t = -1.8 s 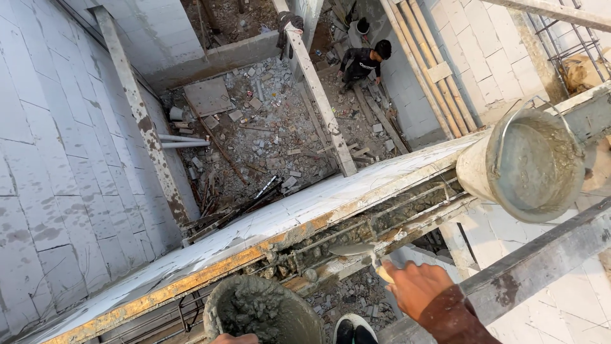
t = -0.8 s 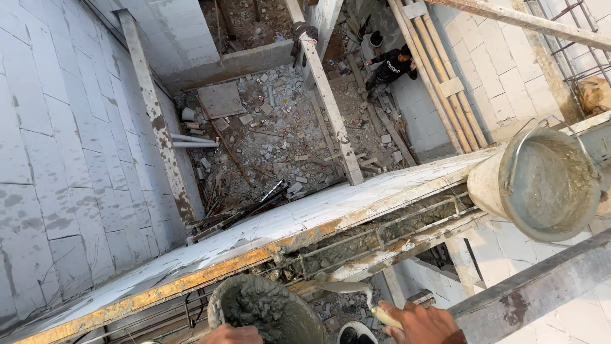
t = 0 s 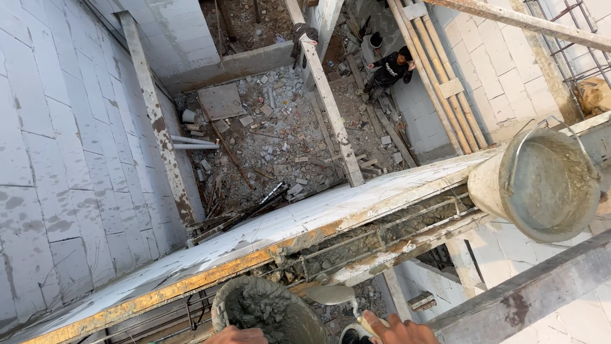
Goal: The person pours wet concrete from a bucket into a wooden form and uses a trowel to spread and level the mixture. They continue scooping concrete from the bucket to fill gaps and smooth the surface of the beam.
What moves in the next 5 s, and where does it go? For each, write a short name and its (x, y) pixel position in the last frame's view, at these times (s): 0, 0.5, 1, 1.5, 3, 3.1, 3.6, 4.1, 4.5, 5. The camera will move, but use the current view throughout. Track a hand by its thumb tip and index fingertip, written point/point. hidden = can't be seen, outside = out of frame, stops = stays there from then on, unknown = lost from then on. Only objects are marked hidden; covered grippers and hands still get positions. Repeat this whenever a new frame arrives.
steel trowel with wooden handle: (353, 304) (385, 291) (341, 257) (345, 273) (339, 258) (337, 260) (300, 287) (315, 286) (314, 278) (338, 247)
orange cement-stained bucket: (267, 313) (267, 315) (262, 318) (265, 320) (289, 277) (289, 280) (287, 277) (200, 265) (154, 292) (205, 265)
left hand: outside outside outside outside (277, 317)/(274, 317) (277, 308)/(275, 309) (262, 284)/(269, 268) (176, 279)/(173, 277) (134, 304)/(132, 283) (190, 278)/(182, 288)
right hand: (375, 341)/(369, 311) (409, 337)/(400, 303) (362, 297)/(352, 268) (362, 300)/(358, 271) (364, 285)/(352, 258) (349, 288)/(346, 261) (317, 298)/(312, 286) (343, 314)/(327, 288) (337, 306)/(323, 283) (368, 294)/(354, 261)

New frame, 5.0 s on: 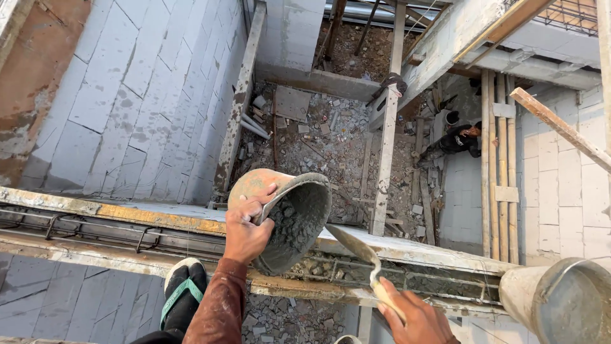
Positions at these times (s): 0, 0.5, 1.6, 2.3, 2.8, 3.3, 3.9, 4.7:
steel trowel with wooden handle: (374, 264) (366, 225) (338, 279) (334, 270) (354, 236) (330, 280) (354, 252) (358, 276)
orange cement-stained bucket: (281, 216) (333, 225) (255, 189) (273, 197) (314, 206) (327, 214) (313, 205) (301, 196)
left hand: (265, 220)/(259, 223) (328, 239)/(329, 242) (250, 199)/(255, 199) (260, 205)/(264, 198) (310, 228)/(322, 225) (298, 225)/(303, 227) (303, 225)/(303, 227) (279, 206)/(291, 206)
right hand: (383, 315)/(382, 283) (376, 264)/(371, 236) (351, 319)/(344, 291) (335, 304)/(338, 283) (359, 257)/(363, 245) (358, 307)/(345, 293) (361, 269)/(364, 252) (367, 313)/(365, 290)

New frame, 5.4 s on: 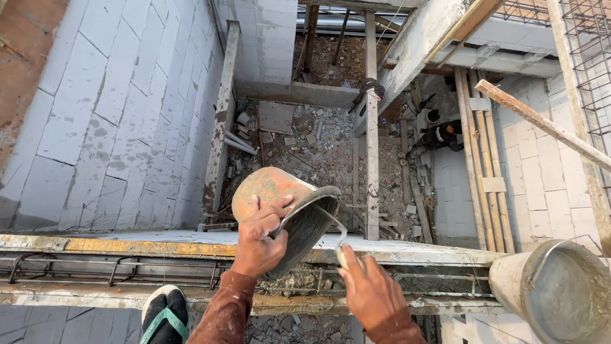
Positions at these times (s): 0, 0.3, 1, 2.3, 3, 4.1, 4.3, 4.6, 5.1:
steel trowel with wooden handle: (342, 234) (334, 247) (293, 293) (325, 215) (342, 212) (310, 282) (323, 225) (294, 260) (280, 290)
orange cement-stained bucket: (284, 216) (306, 227) (223, 196) (308, 224) (310, 213) (233, 200) (248, 207) (275, 204) (220, 185)
left hand: (279, 230)/(283, 229) (305, 246)/(304, 249) (212, 208)/(218, 204) (280, 225)/(258, 224) (300, 230)/(305, 231) (224, 221)/(224, 229) (240, 229)/(245, 235) (260, 225)/(248, 232) (214, 195)/(222, 193)
right hand: (344, 273)/(346, 242) (340, 260)/(351, 253) (307, 331)/(301, 300) (336, 266)/(323, 235) (353, 255)/(343, 222) (320, 322)/(313, 302) (328, 259)/(325, 233) (323, 276)/(310, 268) (301, 319)/(291, 299)

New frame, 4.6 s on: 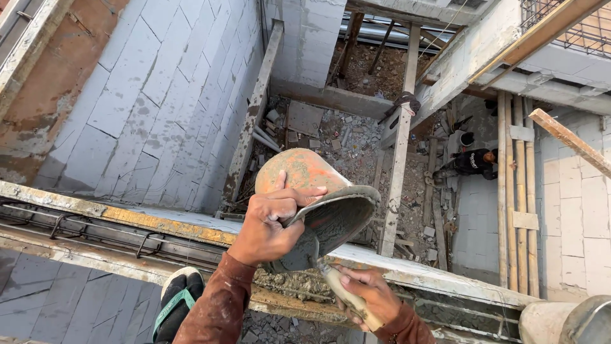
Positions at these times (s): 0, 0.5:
steel trowel with wooden handle: (317, 260) (295, 287)
orange cement-stained bucket: (313, 203) (260, 175)
left hand: (294, 222)/(284, 226) (252, 185)/(260, 184)
right hand: (345, 281)/(331, 270) (314, 319)/(305, 298)

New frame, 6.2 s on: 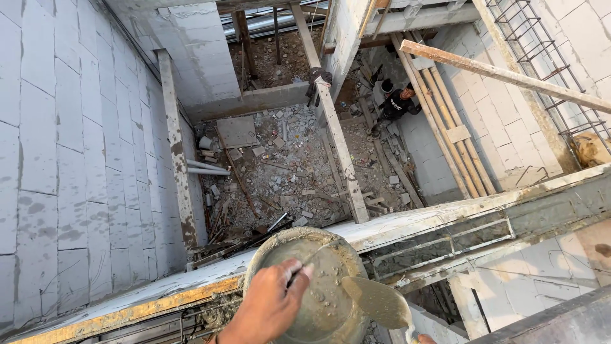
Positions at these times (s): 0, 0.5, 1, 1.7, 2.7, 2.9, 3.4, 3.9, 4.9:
steel trowel with wooden handle: hidden (354, 254) (383, 257) (369, 317) (361, 303) (382, 275) (380, 313) (361, 273) (361, 284)
beige bucket with wire handle: (307, 287) (317, 282) (331, 283) (333, 293) (332, 286) (337, 288) (342, 291) stops
left hand: (310, 271)/(303, 276) (273, 243)/(264, 242) (299, 247)/(292, 258) (307, 254)/(289, 269) (303, 244)/(286, 261) (306, 244)/(288, 262) (315, 245)/(316, 252) (310, 247)/(301, 265) (307, 246)/(292, 267)

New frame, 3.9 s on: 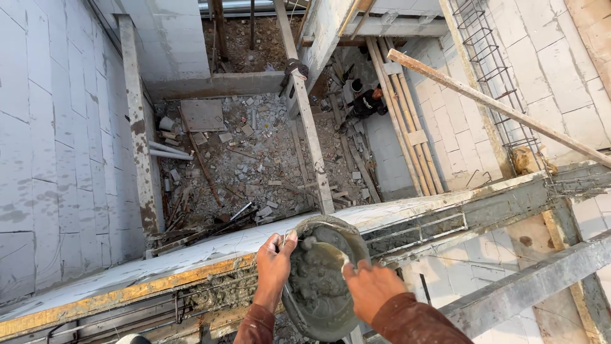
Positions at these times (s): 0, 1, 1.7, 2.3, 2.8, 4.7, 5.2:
steel trowel with wooden handle: (341, 261) (340, 271) (346, 253) (351, 276) (330, 301) (440, 246) (453, 259)
beige bucket with wire handle: (323, 277) (326, 275) (321, 271) (321, 271) (317, 275) hidden (267, 262)
left hand: (293, 236)/(284, 253) (290, 235)/(275, 255) (288, 229)/(274, 249) (290, 231)/(276, 251) (289, 233)/(271, 251) unknown
right hand: (360, 289)/(353, 267) (356, 313)/(351, 281) (363, 282)/(360, 262) (355, 293)/(359, 274) (333, 318)/(342, 300) (444, 254)/(432, 247) (461, 280)/(446, 275)

